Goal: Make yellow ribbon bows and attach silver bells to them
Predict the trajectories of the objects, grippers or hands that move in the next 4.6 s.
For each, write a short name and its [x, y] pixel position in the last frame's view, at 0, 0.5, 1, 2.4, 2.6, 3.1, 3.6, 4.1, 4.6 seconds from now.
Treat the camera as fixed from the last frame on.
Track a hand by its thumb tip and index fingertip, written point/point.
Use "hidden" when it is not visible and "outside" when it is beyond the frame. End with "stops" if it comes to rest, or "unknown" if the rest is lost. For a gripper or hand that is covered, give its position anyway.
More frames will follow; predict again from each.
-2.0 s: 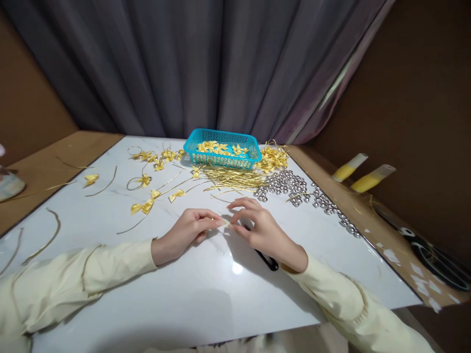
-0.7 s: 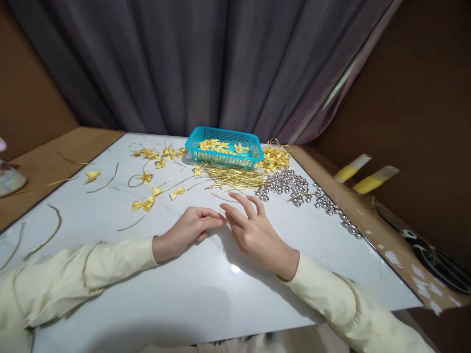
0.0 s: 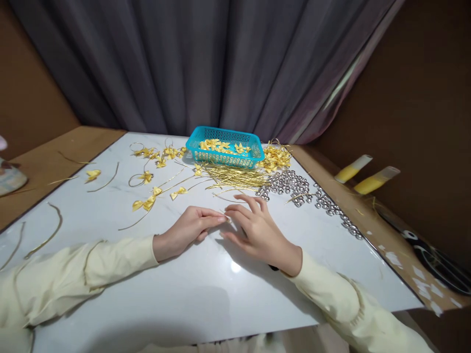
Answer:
black thread snips: [273, 268] [273, 268] [273, 268] [273, 268] [273, 268] [273, 268] [273, 268] [260, 236] [290, 258]
small white tape strip: [227, 218] [226, 224] [227, 232] [225, 227] [219, 233] [228, 223] [254, 240] [257, 230] [265, 245]
left hand: [227, 219]/[226, 227] [227, 219]/[221, 227] [231, 236]/[229, 241] [219, 226]/[217, 236] [220, 223]/[215, 233] [221, 216]/[216, 227] [255, 237]/[246, 249] [264, 228]/[258, 243] [268, 225]/[265, 238]
right hand: [227, 232]/[225, 219] [232, 227]/[233, 236] [237, 237]/[242, 248] [240, 236]/[229, 230] [227, 240]/[222, 245] [243, 233]/[244, 244] [270, 235]/[277, 245] [272, 251]/[262, 246] [284, 262]/[268, 254]

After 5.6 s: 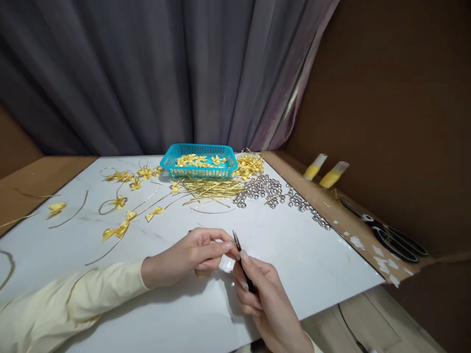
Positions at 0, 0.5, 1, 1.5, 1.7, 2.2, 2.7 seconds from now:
right hand: [239, 252]/[232, 271] [240, 249]/[241, 278] [239, 248]/[241, 277] [242, 248]/[241, 278] [242, 248]/[244, 279] [241, 250]/[240, 279] [242, 249]/[237, 275]

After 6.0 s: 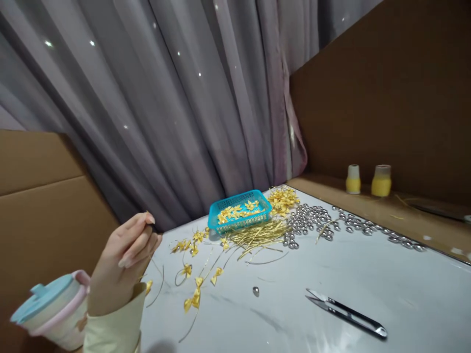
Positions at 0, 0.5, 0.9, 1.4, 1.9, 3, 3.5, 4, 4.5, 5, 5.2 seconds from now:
gold twist tie: hidden hidden hidden [279, 281] [279, 270] [257, 285] [253, 282] [250, 289] hidden hidden hidden
left hand: [149, 216]/[152, 225] [191, 216]/[199, 221] [283, 278]/[295, 287] [311, 343]/[324, 337] [271, 326]/[275, 310] [244, 293]/[247, 287] [245, 295]/[249, 294] [241, 295]/[245, 291] [246, 294]/[251, 291] [245, 288]/[256, 301] [246, 289]/[253, 303]

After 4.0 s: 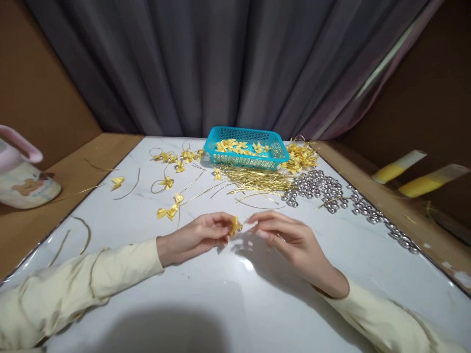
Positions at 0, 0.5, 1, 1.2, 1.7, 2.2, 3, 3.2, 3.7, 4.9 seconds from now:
left hand: [234, 231]/[237, 227] [239, 231]/[244, 230] [239, 225]/[244, 239] [240, 226]/[241, 240] [241, 228]/[242, 248] [240, 227]/[243, 247] [239, 227]/[241, 248] [238, 227]/[242, 248] [238, 225]/[242, 248] [240, 227]/[238, 249]
right hand: [258, 233]/[250, 240] [255, 239]/[236, 243] [256, 237]/[242, 246] [253, 233]/[250, 246] [258, 229]/[251, 236] [256, 243]/[251, 253] [255, 242]/[250, 251] [256, 243]/[251, 253] [255, 243]/[250, 251] [252, 240]/[249, 251]

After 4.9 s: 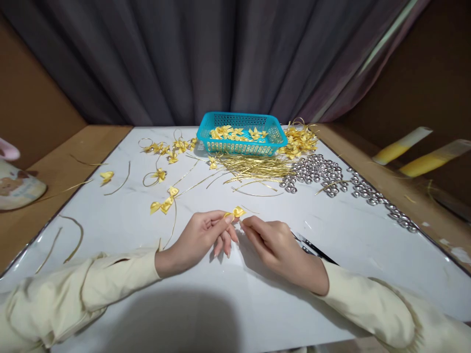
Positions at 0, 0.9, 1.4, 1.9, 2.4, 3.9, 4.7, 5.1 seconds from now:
yellow ribbon bow: [235, 213] [235, 210] [236, 211] [236, 215] [235, 217] [244, 228] [242, 222] [242, 223]
left hand: [236, 217]/[235, 239] [237, 215]/[235, 229] [235, 214]/[230, 234] [235, 218]/[228, 234] [234, 219]/[230, 240] [241, 227]/[240, 225] [239, 220]/[250, 230] [242, 223]/[247, 219]
right hand: [249, 229]/[246, 240] [247, 222]/[246, 234] [249, 223]/[246, 233] [248, 226]/[248, 240] [249, 230]/[246, 241] [243, 239]/[256, 251] [242, 233]/[249, 244] [243, 233]/[248, 248]

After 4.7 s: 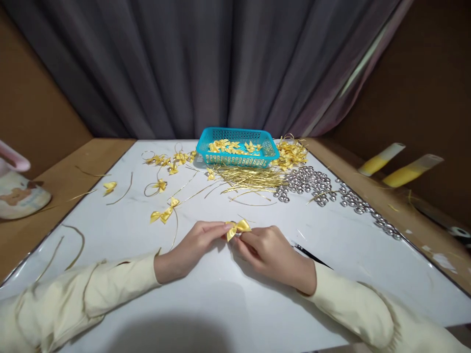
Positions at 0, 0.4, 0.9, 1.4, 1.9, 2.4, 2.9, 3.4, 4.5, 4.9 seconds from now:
yellow ribbon bow: [237, 229] [237, 230] [238, 232] [247, 270] [245, 261] [244, 261] [246, 287] [244, 259] [231, 241] [231, 240]
gold twist tie: hidden hidden hidden hidden [259, 210] [268, 209] [276, 208] [281, 219] [234, 222] [237, 221]
left hand: [234, 227]/[244, 237] [237, 230]/[242, 227] [238, 233]/[241, 237] [250, 269]/[251, 277] [247, 260]/[248, 269] [243, 256]/[250, 266] [246, 279]/[248, 288] [243, 262]/[242, 264] [222, 244]/[226, 246] [217, 244]/[225, 247]
right hand: [237, 240]/[244, 251] [238, 240]/[244, 255] [233, 243]/[240, 251] [235, 251]/[244, 236] [251, 213]/[258, 223] [232, 240]/[241, 274] [283, 177]/[296, 203] [298, 169]/[287, 183] [243, 222]/[241, 229] [246, 220]/[246, 227]

